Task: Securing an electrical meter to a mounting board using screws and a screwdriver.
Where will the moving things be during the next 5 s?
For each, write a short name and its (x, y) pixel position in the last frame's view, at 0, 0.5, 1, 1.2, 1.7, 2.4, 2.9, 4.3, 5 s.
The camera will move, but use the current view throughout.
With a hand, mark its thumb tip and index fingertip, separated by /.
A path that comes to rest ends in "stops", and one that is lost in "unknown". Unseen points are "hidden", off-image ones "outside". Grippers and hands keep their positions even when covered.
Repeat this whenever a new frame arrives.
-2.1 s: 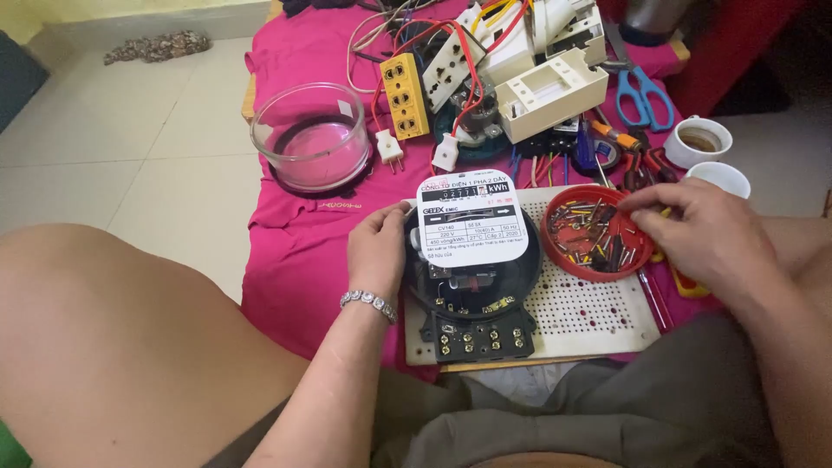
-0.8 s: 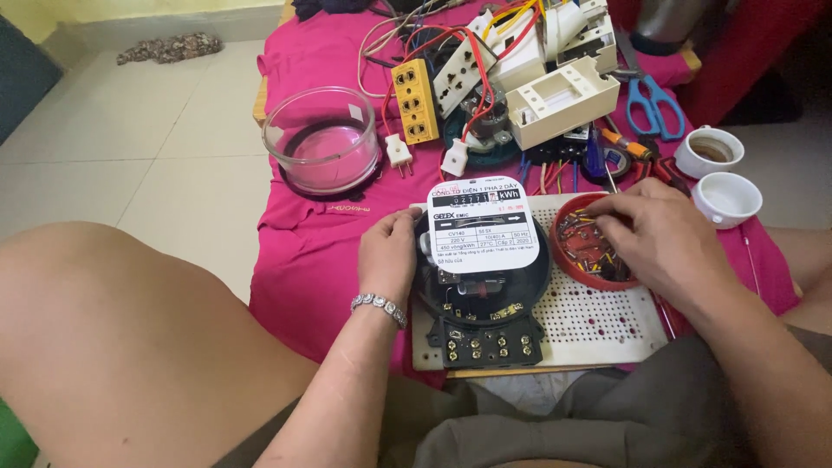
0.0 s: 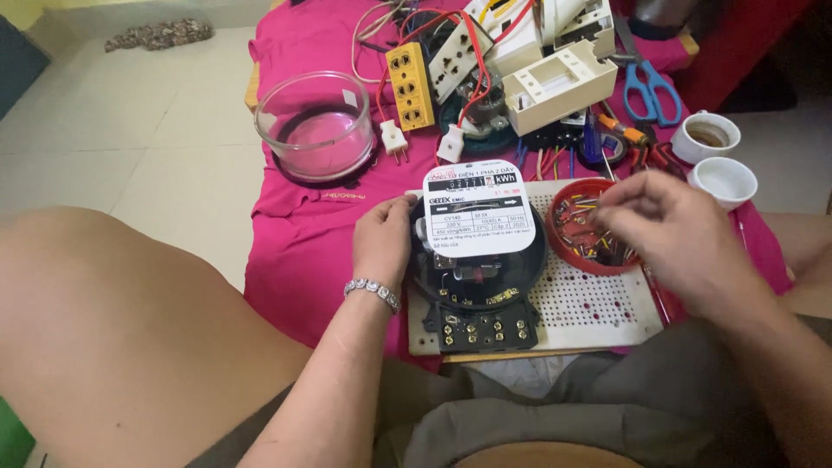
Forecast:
small metal screw: (594, 218) (549, 302) (538, 313) (536, 310) hidden hidden hidden hidden hidden
right hand: (606, 220)/(603, 212) (562, 315)/(553, 306) (552, 327)/(542, 313) (546, 326)/(541, 310) (545, 321)/(540, 312) (552, 330)/(540, 307) (547, 325)/(542, 310) stops

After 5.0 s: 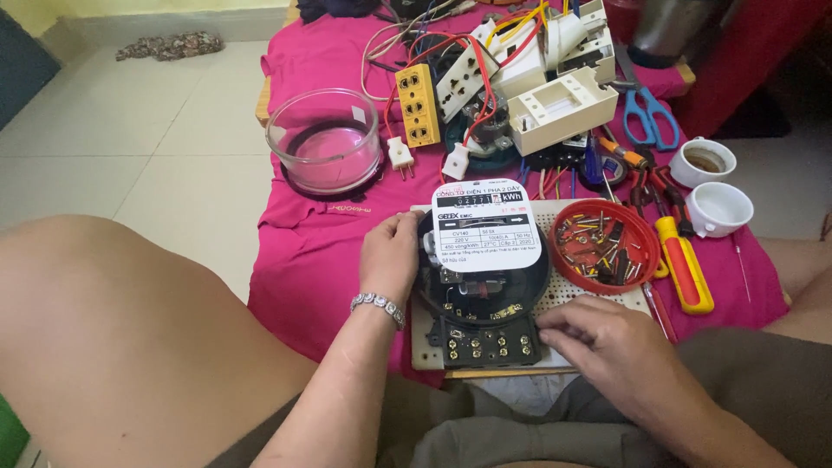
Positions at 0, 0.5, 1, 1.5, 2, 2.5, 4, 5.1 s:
small metal screw: hidden hidden (539, 328) (538, 329) (542, 324) hidden (483, 302) hidden
left hand: (411, 217)/(419, 221) (411, 216)/(421, 220) (410, 217)/(420, 221) (411, 218)/(420, 223) (408, 236)/(414, 234) (412, 245)/(411, 241) (477, 317)/(475, 312) (384, 277)/(405, 299)
right hand: (552, 342)/(546, 331) (551, 344)/(544, 331) (552, 348)/(543, 330) (551, 347)/(545, 334) (553, 341)/(548, 329) (550, 333)/(544, 316) (500, 310)/(489, 308) (535, 293)/(531, 311)

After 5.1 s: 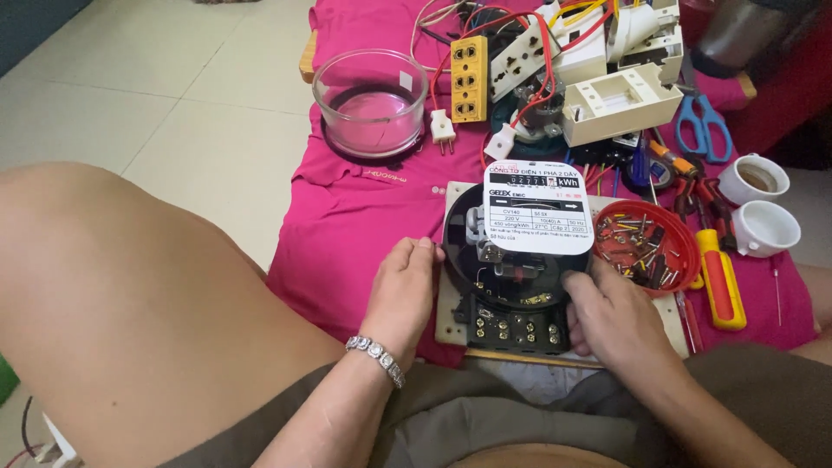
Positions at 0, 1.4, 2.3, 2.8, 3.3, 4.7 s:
left hand: (423, 243)/(441, 269) (425, 252)/(439, 276) (427, 253)/(440, 277) (433, 257)/(445, 274) (440, 288)/(440, 283) (455, 310)/(457, 293)
right hand: (577, 279)/(567, 298) (578, 275)/(565, 274) (579, 272)/(562, 271) (579, 276)/(565, 278) (596, 259)/(572, 267) (705, 276)/(718, 284)

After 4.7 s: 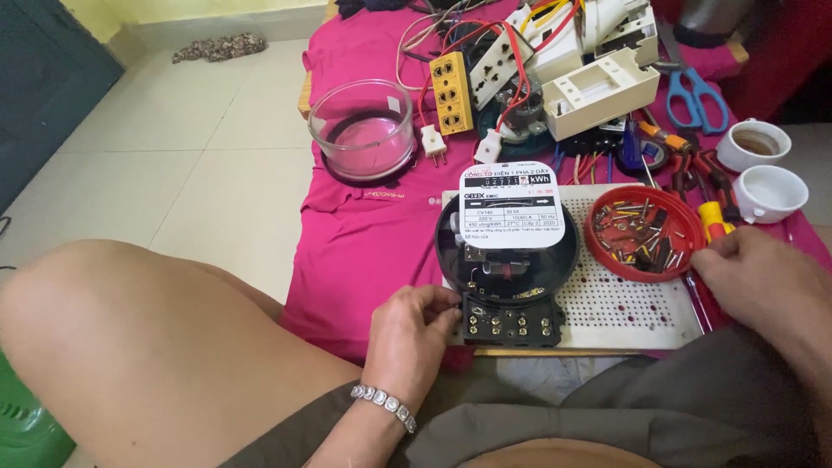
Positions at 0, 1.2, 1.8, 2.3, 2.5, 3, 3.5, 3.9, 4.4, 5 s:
red-handled screwdriver: (690, 282) (688, 295) (798, 168) (748, 185) (727, 192) (519, 189) (511, 197) (509, 197) (528, 188) (530, 190)
right hand: (707, 261)/(723, 268) (679, 274)/(698, 275) (771, 188)/(772, 155) unknown

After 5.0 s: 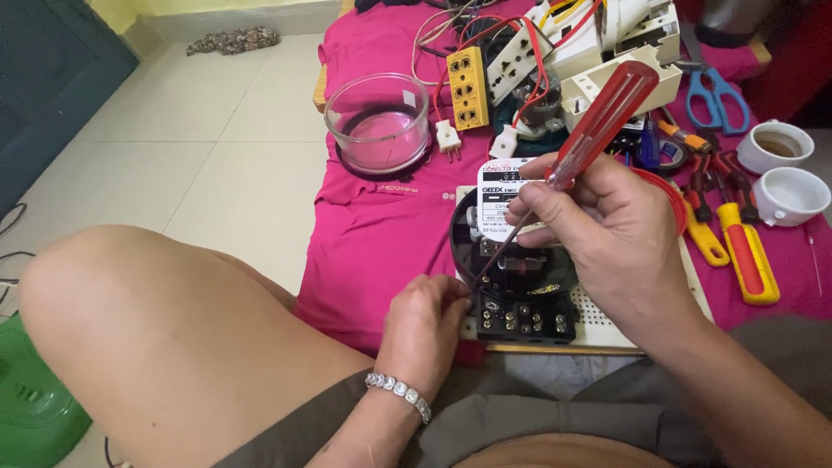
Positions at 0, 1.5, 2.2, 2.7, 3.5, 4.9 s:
red-handled screwdriver: (554, 181) (524, 201) (512, 206) (485, 210) (494, 209) (479, 216)
right hand: (535, 196)/(527, 173) (509, 219)/(498, 192) (496, 228)/(487, 200) (481, 246)/(480, 217) (487, 251)/(475, 234) (481, 257)/(470, 242)

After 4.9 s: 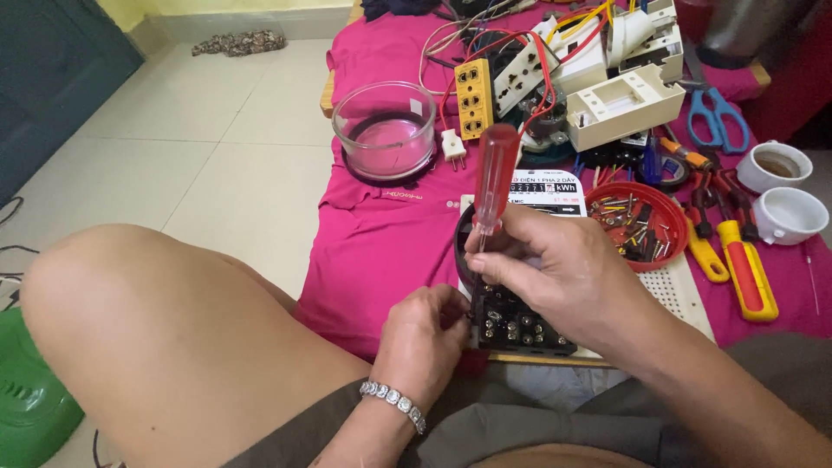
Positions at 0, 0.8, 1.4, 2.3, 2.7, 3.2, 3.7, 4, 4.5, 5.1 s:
red-handled screwdriver: (485, 229) (490, 224) (491, 241) (503, 220) (497, 217) (491, 229) (497, 233) (487, 238) stops
right hand: (486, 270)/(475, 254) (480, 269)/(481, 247) (482, 279)/(477, 271) (486, 266)/(478, 253) (484, 263)/(478, 253) (482, 271)/(477, 261) (487, 275)/(486, 270) (484, 278)/(481, 271) (477, 279)/(491, 274) (481, 280)/(481, 272)

